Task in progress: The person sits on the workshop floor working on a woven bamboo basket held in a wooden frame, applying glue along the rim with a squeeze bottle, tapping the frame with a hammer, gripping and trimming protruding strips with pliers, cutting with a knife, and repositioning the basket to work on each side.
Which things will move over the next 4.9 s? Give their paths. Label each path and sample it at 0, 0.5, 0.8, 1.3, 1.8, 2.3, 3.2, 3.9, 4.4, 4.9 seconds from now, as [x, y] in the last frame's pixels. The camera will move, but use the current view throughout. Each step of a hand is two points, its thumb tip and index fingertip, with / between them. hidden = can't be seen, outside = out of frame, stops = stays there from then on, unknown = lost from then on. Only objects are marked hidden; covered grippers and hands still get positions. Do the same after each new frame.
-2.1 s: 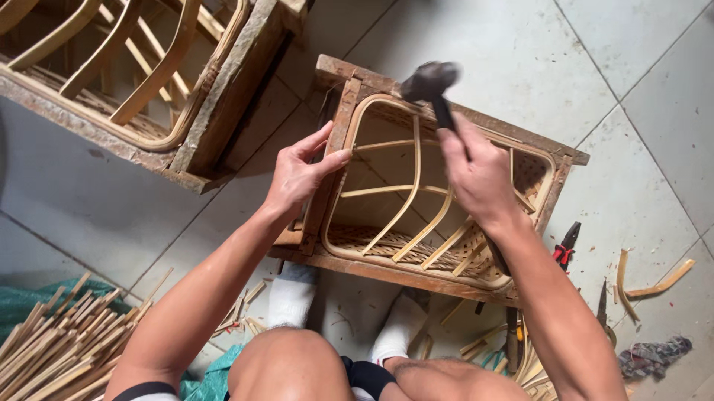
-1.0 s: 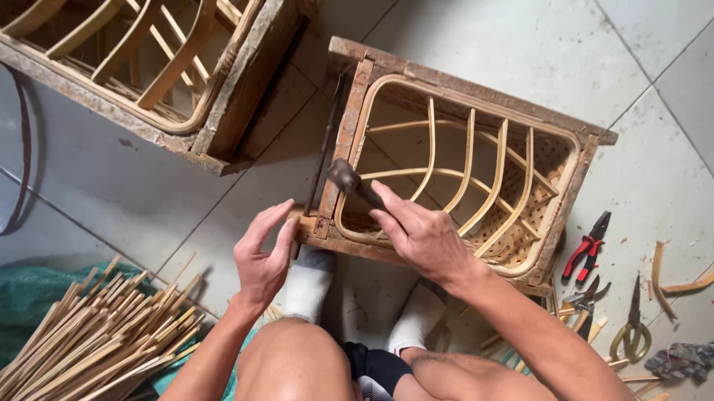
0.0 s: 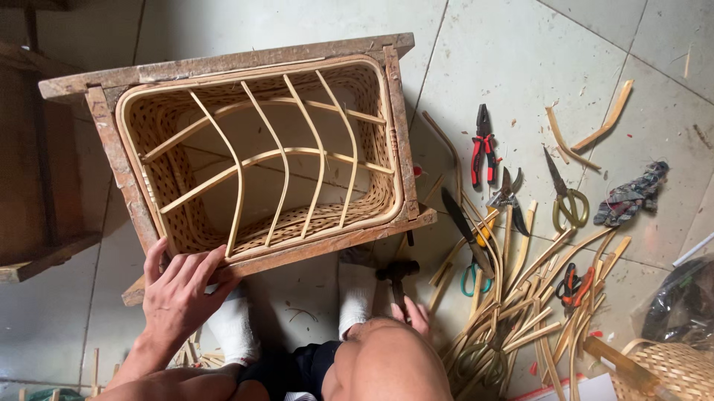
glue bottle with red cap: hidden hidden [470, 140] [251, 83] [231, 77] [229, 78] [258, 76] [288, 73] [319, 73] [344, 67]
woven basket in reddish wooden frame: [262, 162] [275, 154] [271, 148] [288, 142] [289, 138] [290, 141] [275, 143] stops
left hand: [233, 274]/[221, 245] [245, 270]/[220, 236] [184, 231]/[149, 208] [167, 106]/[111, 96] [168, 108]/[135, 102] [168, 109]/[135, 100] [163, 102]/[79, 82] [162, 107]/[62, 74] [160, 113]/[48, 69] [158, 115]/[47, 70]
right hand: [367, 330]/[367, 317] [428, 136]/[418, 127] [452, 135]/[460, 124] [258, 108]/[250, 58] [235, 103]/[234, 62] [234, 101]/[234, 67] [264, 99]/[260, 64] [291, 98]/[291, 62] [321, 95]/[323, 60] [346, 86]/[348, 55]

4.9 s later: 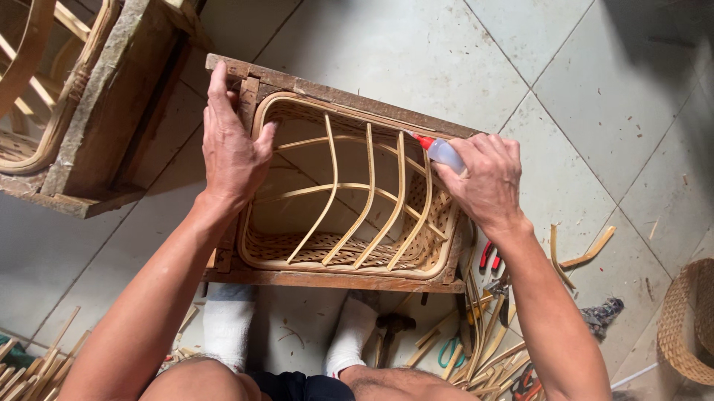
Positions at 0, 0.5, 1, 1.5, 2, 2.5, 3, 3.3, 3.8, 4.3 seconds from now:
glue bottle with red cap: [442, 153] [455, 162] [478, 165] [494, 166] [504, 184] [463, 234] [462, 231] [456, 257] [453, 262] [450, 281]
left hand: [271, 125]/[219, 63] [264, 126]/[213, 69] [259, 128]/[211, 70] [256, 129]/[208, 68] [252, 132]/[205, 68] [254, 134]/[204, 80] [255, 131]/[211, 81] [253, 133]/[212, 83] stops
right hand: [436, 167]/[450, 146] [444, 176]/[461, 153] [469, 176]/[483, 158] [484, 180]/[500, 158] [489, 193]/[508, 180] [469, 232]/[455, 238] [468, 229]/[455, 242] [463, 253]/[447, 261] [460, 260]/[444, 268] [457, 278]/[440, 282]

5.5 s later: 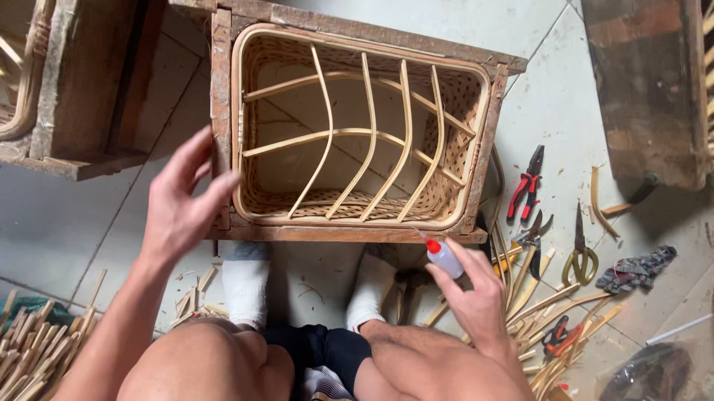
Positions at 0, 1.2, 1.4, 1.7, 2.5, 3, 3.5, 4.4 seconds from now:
glue bottle with red cap: [443, 257] [475, 253] [461, 254] [438, 246] [413, 243] [390, 240] [377, 238] [328, 229]
left hand: [238, 176]/[209, 125] [271, 244]/[230, 169] [255, 231]/[194, 155] [240, 230]/[209, 180] [239, 230]/[175, 189] [237, 226]/[191, 198] [239, 222]/[195, 194] [252, 226]/[192, 191]
right hand: [438, 270]/[453, 244] [474, 263]/[484, 239] [459, 266]/[471, 241] [440, 258]/[446, 231] [417, 255]/[422, 228] [396, 249]/[398, 224] [379, 248]/[383, 222] [331, 240]/[331, 212]

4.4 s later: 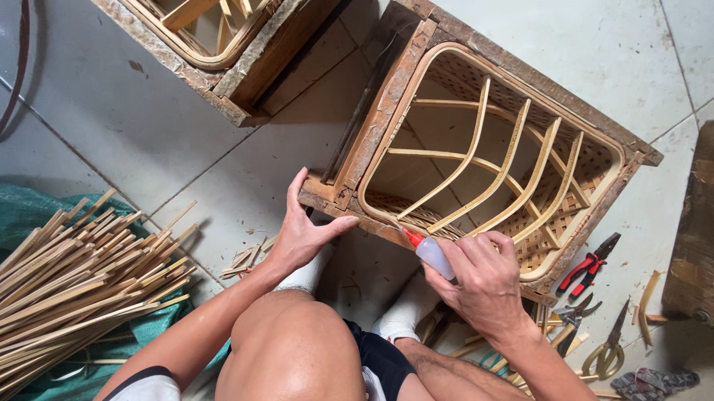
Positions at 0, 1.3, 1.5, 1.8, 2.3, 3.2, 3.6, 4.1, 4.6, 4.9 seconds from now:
glue bottle with red cap: [432, 254] [406, 151] [405, 150] [436, 110] [423, 115] [447, 76] [461, 45] [478, 20] [455, 118] [437, 106]
left hand: [352, 222]/[302, 168] [348, 203]/[312, 166] stops
right hand: [429, 265]/[442, 241] [431, 146]/[404, 127] [429, 143]/[406, 126] [457, 102]/[437, 87] [446, 104]/[426, 93] [471, 60]/[452, 49] [484, 27]/[470, 19] outside [475, 112]/[465, 91] [462, 100]/[440, 81]

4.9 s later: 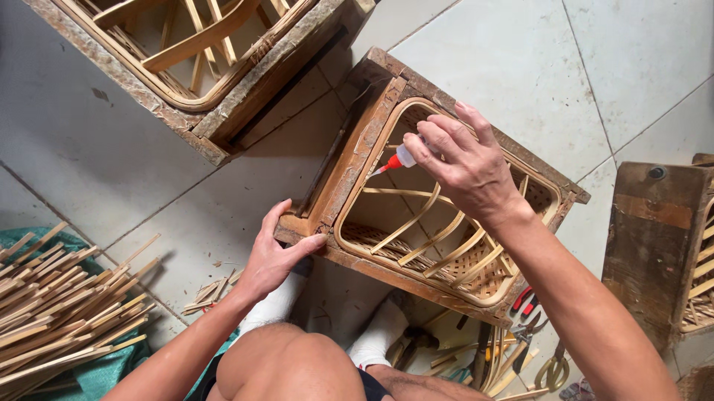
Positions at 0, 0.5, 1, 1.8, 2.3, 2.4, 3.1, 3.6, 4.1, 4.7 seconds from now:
glue bottle with red cap: [406, 156] [501, 151] [478, 151] [509, 173] [528, 190] [531, 192] [562, 214] [584, 230] [581, 235] [532, 279]
woven basket in reddish wooden frame: [443, 203] [437, 206] [435, 205] [427, 204] [426, 204] [423, 203] [409, 207] [397, 206] stops
left hand: [319, 240]/[288, 201] [317, 243]/[289, 204] [316, 245]/[288, 205] [312, 247]/[286, 206] [306, 247]/[282, 208] [305, 247]/[281, 209] [290, 246]/[271, 211] [276, 245]/[258, 211] stops
right hand: [427, 152]/[408, 136] [489, 165]/[506, 134] [473, 167]/[492, 139] [509, 189]/[525, 167] [528, 202]/[543, 185] [534, 204]/[546, 188] [559, 225]/[578, 208] [578, 236]/[598, 223] [577, 245]/[597, 233] [541, 280]/[522, 280]

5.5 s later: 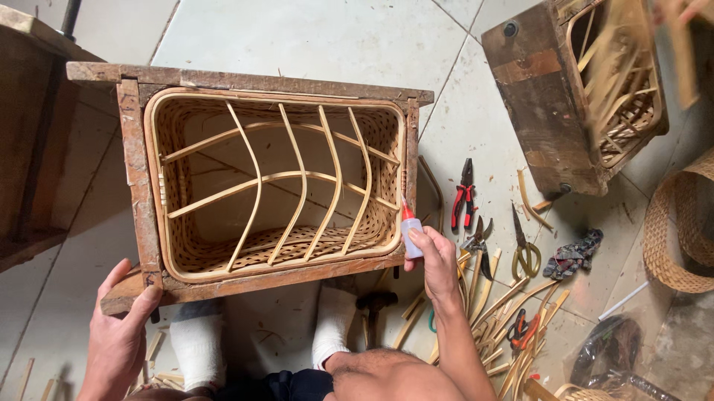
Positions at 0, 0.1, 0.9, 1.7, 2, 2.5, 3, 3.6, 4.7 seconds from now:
glue bottle with red cap: [412, 234] [412, 236] [457, 210] hidden hidden hidden [417, 152] hidden hidden
woven basket in reddish wooden frame: [277, 186] [277, 185] [281, 182] [306, 176] [314, 182] [305, 191] [285, 189] [294, 184] [241, 60]
larger basket in pale wooden frame: [28, 134] [28, 134] [28, 134] outside outside outside stops
left hand: [150, 291]/[128, 266] [150, 292]/[129, 266] [118, 294]/[71, 276] outside outside outside [78, 90]/[136, 118] [91, 51]/[134, 88] outside
right hand: [416, 231]/[407, 243] [416, 234]/[407, 246] [450, 209]/[458, 200] [433, 187]/[436, 178] [447, 208]/[431, 211] [441, 213]/[421, 214] [433, 163]/[406, 165] [431, 92]/[419, 108] [497, 104]/[458, 88]

